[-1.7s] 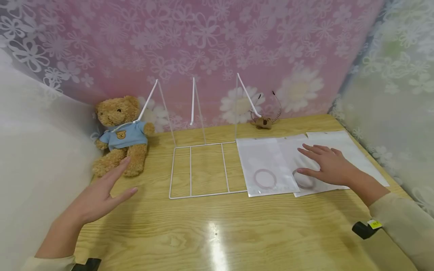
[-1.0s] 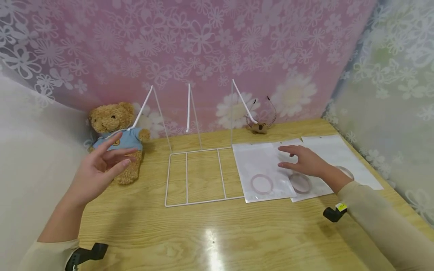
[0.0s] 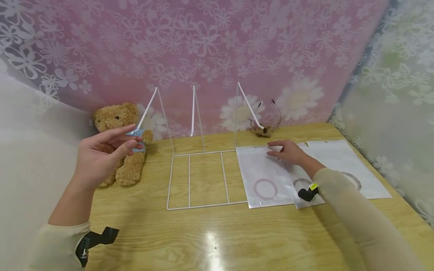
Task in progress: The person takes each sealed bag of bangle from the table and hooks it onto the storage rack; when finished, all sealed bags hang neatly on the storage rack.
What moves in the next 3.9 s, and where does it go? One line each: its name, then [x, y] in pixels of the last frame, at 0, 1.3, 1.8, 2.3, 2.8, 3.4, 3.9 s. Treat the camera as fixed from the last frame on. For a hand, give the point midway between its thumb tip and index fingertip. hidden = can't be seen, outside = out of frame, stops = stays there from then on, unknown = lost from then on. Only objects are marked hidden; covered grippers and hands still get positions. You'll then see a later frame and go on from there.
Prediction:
right hand: [272, 149] [273, 149] [276, 146] [280, 145] [287, 145] [298, 147] [297, 150]

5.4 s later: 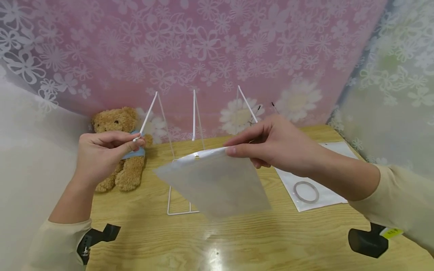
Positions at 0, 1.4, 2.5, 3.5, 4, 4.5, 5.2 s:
clear sealed bag with pink bangle: [217, 184] [172, 167] [165, 162] [166, 156] [162, 155] [162, 152] [165, 141]
left hand: [145, 141] [109, 128] [116, 141] [140, 164] [151, 185] [153, 194] [168, 198]
right hand: [232, 151] [179, 132] [161, 129] [165, 129] [166, 128] [167, 123] [172, 114]

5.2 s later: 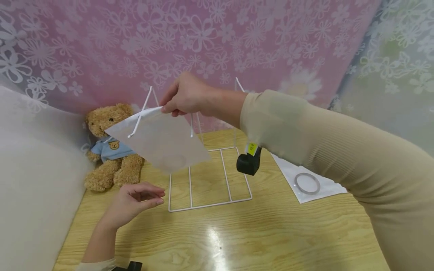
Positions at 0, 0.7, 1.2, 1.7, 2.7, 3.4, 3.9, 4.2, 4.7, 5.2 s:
clear sealed bag with pink bangle: [161, 139] [160, 135] [158, 125] [159, 122] [157, 119] [150, 120] stops
left hand: [168, 196] [182, 203] stops
right hand: [167, 110] [170, 103] [170, 97] [171, 93] [172, 89] [162, 77] [162, 85] [168, 92] [178, 111] [203, 126]

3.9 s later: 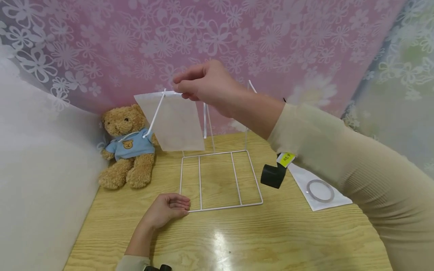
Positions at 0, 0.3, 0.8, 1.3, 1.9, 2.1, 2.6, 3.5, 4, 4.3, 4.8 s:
right hand: [180, 87] [186, 94] [196, 113] [220, 128] [242, 153] [248, 164] [262, 175] [279, 171] [291, 163] [296, 158] [305, 150]

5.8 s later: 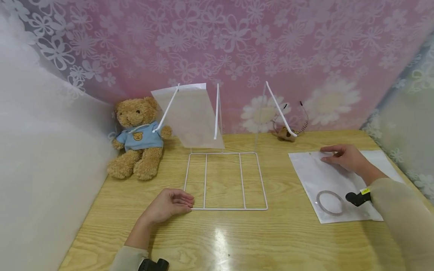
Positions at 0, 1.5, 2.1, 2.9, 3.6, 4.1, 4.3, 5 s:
clear sealed bag with grey-brown bangle: [328, 185] [328, 184] [334, 187] [344, 180] [329, 169] [319, 178] [310, 182] [279, 177]
right hand: [324, 154] [337, 149] [348, 151] [370, 148] [375, 146] [361, 156] [356, 154] [322, 145]

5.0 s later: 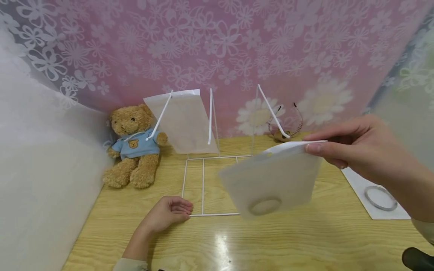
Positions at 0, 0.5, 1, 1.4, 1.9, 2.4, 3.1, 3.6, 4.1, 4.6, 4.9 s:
clear sealed bag with grey-brown bangle: [273, 179] [258, 173] [249, 173] [238, 164] [236, 163] [231, 159] [228, 150] [226, 143] [226, 134] [225, 128] [223, 124]
right hand: [315, 145] [285, 139] [261, 139] [249, 131] [242, 130] [241, 128] [239, 119] [237, 112] [242, 103] [241, 97] [240, 94]

